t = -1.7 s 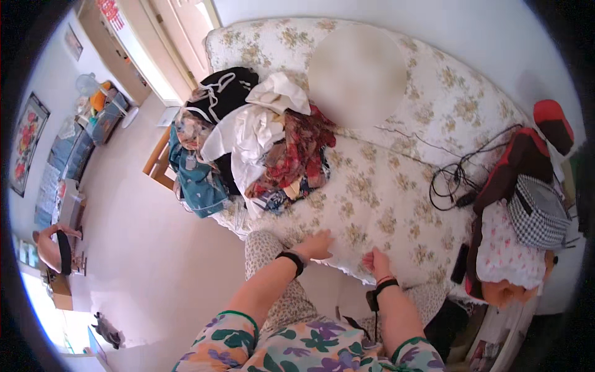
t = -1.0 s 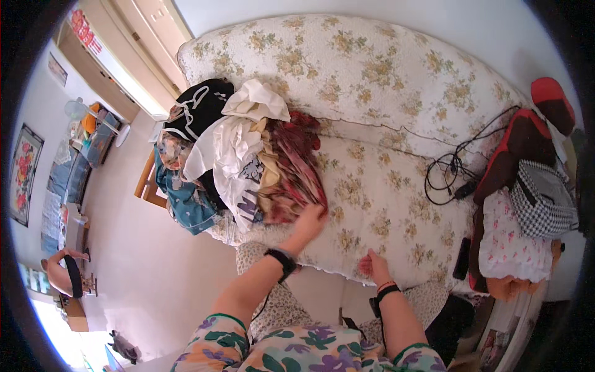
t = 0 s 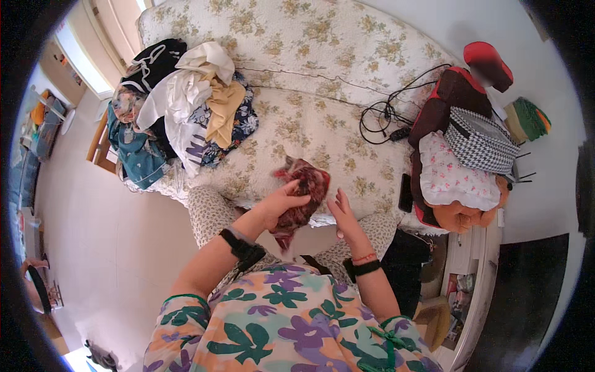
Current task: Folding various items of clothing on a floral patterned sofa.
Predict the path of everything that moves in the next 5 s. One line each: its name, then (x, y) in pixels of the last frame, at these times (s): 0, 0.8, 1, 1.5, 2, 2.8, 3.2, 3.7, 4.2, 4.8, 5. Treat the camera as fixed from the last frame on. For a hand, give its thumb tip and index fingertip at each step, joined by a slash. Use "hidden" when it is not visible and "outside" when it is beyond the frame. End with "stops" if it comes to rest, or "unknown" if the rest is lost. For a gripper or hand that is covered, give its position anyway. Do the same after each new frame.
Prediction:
red and brown patterned blouse: (303, 191) (319, 170) (312, 171) (313, 169) (325, 170) (310, 165) (304, 171) (316, 179) (320, 183) (306, 164) (297, 172)
left hand: (308, 197)/(310, 183) (267, 148)/(273, 143) (292, 192)/(295, 188) (305, 202)/(306, 196) (319, 184)/(317, 176) (299, 195)/(299, 185) (298, 214)/(299, 204) (302, 195)/(311, 178) (292, 190)/(292, 180) (239, 138)/(244, 136) (237, 150)/(241, 146)
right hand: (330, 200)/(332, 193) (370, 183)/(368, 174) (335, 219)/(337, 209) (331, 190)/(339, 186) (381, 193)/(376, 192) (316, 185)/(312, 186) (347, 175)/(333, 167) (359, 187)/(340, 174) (395, 177)/(374, 166) (414, 163)/(397, 149) (367, 175)/(347, 169)

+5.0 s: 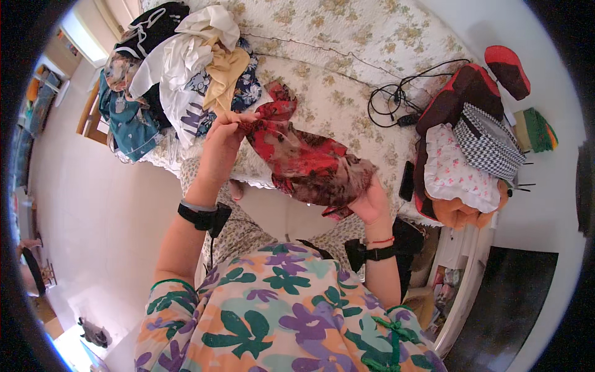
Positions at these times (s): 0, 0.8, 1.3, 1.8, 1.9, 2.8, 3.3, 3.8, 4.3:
red and brown patterned blouse: (307, 163) (310, 156) (284, 154) (278, 151) (275, 151) (283, 134) (325, 81) (307, 107) (293, 139)
left hand: (235, 126)/(240, 122) (251, 146)/(254, 132) (209, 126)/(214, 124) (211, 142)/(215, 139) (203, 135)/(208, 133) (211, 136)/(212, 138) (196, 6)/outside (195, 115)/(200, 110) (218, 162)/(220, 158)
right hand: (373, 163)/(352, 154) (359, 139)/(354, 120) (340, 149)/(339, 145) (315, 186)/(322, 187) (318, 159)/(316, 162) (340, 136)/(338, 135) (461, 80)/(453, 74) (394, 152)/(390, 147) (321, 169)/(328, 164)

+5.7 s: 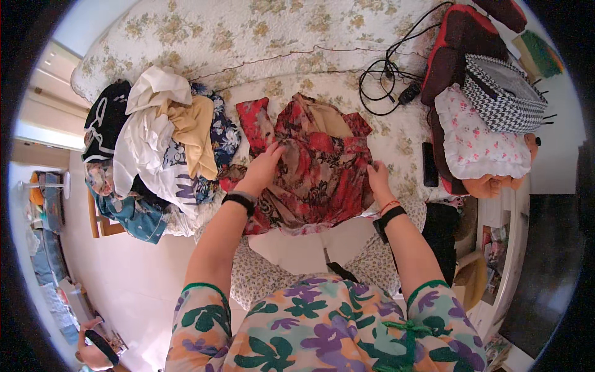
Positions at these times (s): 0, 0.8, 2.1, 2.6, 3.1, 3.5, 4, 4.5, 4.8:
red and brown patterned blouse: (311, 172) (307, 175) (287, 65) (272, 60) (294, 159) (295, 75) (311, 147) (313, 162) (309, 160)
left hand: (273, 166)/(281, 150) (241, 176)/(239, 170) unknown
right hand: (368, 165)/(374, 162) (380, 168)/(379, 164) unknown

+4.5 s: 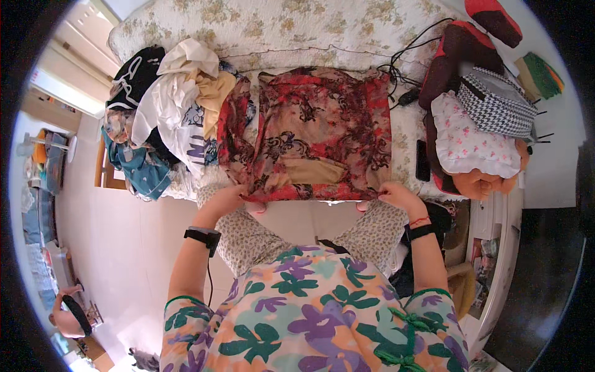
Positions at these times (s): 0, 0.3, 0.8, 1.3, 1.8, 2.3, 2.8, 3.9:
red and brown patterned blouse: (316, 138) (312, 137) (305, 132) (310, 125) (311, 134) (321, 135) (323, 133) (315, 140)
left hand: (244, 200)/(244, 192) (254, 202)/(250, 196) (220, 147)/(211, 145) (277, 183)/(286, 173) (245, 170)/(252, 150) (289, 187)/(297, 169) (288, 197)/(298, 178) (276, 170)/(275, 165)
right hand: (381, 197)/(381, 192) (373, 200)/(374, 196) (336, 181)/(338, 177) (265, 146)/(270, 143) (337, 118)/(338, 107) (383, 148)/(387, 152) (404, 128)/(401, 128) (367, 167)/(372, 162)

